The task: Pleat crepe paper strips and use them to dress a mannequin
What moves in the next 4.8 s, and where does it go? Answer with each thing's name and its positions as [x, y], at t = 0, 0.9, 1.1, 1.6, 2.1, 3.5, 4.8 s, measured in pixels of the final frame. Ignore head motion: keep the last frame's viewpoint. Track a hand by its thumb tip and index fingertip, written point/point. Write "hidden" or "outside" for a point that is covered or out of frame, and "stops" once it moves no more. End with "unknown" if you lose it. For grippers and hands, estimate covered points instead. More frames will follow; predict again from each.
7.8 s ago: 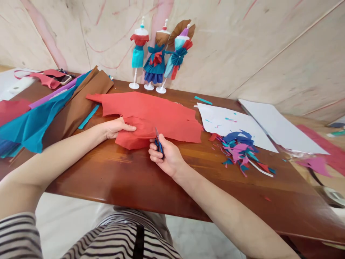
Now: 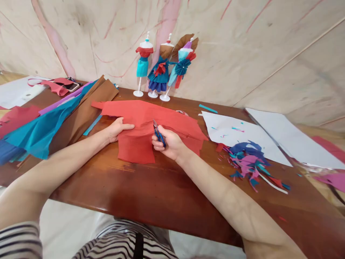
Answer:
blue thread snips: [159, 135] [156, 138] [155, 137] [156, 136] [164, 140] [167, 126] [165, 124]
right hand: [155, 125]/[155, 133] [154, 127]/[154, 136] [152, 124]/[153, 135] [151, 125]/[154, 136] [157, 128]/[156, 138] [157, 125]/[164, 132] [157, 122]/[161, 130]

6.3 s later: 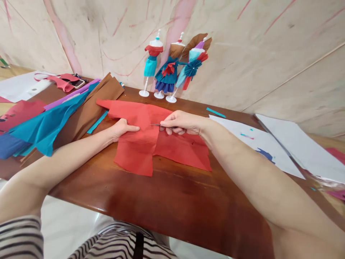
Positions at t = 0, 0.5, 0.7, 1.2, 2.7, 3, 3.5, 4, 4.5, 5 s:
red crepe paper sheet: [154, 131] [154, 131] [154, 131] [153, 132] [152, 132] [152, 132] [152, 133] [151, 134] [150, 136] [149, 137]
blue thread snips: [164, 126] [162, 126] [162, 127] [160, 125] [158, 127] [157, 126] [154, 125] [158, 127] [151, 128] [146, 129]
left hand: [143, 129]/[142, 121] [143, 130]/[141, 125] [143, 130]/[141, 125] [143, 130]/[142, 123] [144, 131]/[142, 125] [144, 131]/[143, 125] [144, 130]/[142, 125] [142, 134]/[139, 129] [140, 135]/[139, 130] [140, 137]/[139, 132]
right hand: [153, 124]/[163, 130] [153, 126]/[162, 130] [152, 128]/[165, 132] [152, 125]/[164, 129] [149, 125]/[165, 130] [148, 125]/[162, 129] [144, 125]/[158, 128] [148, 126]/[163, 130] [141, 125]/[154, 130] [137, 127]/[151, 132]

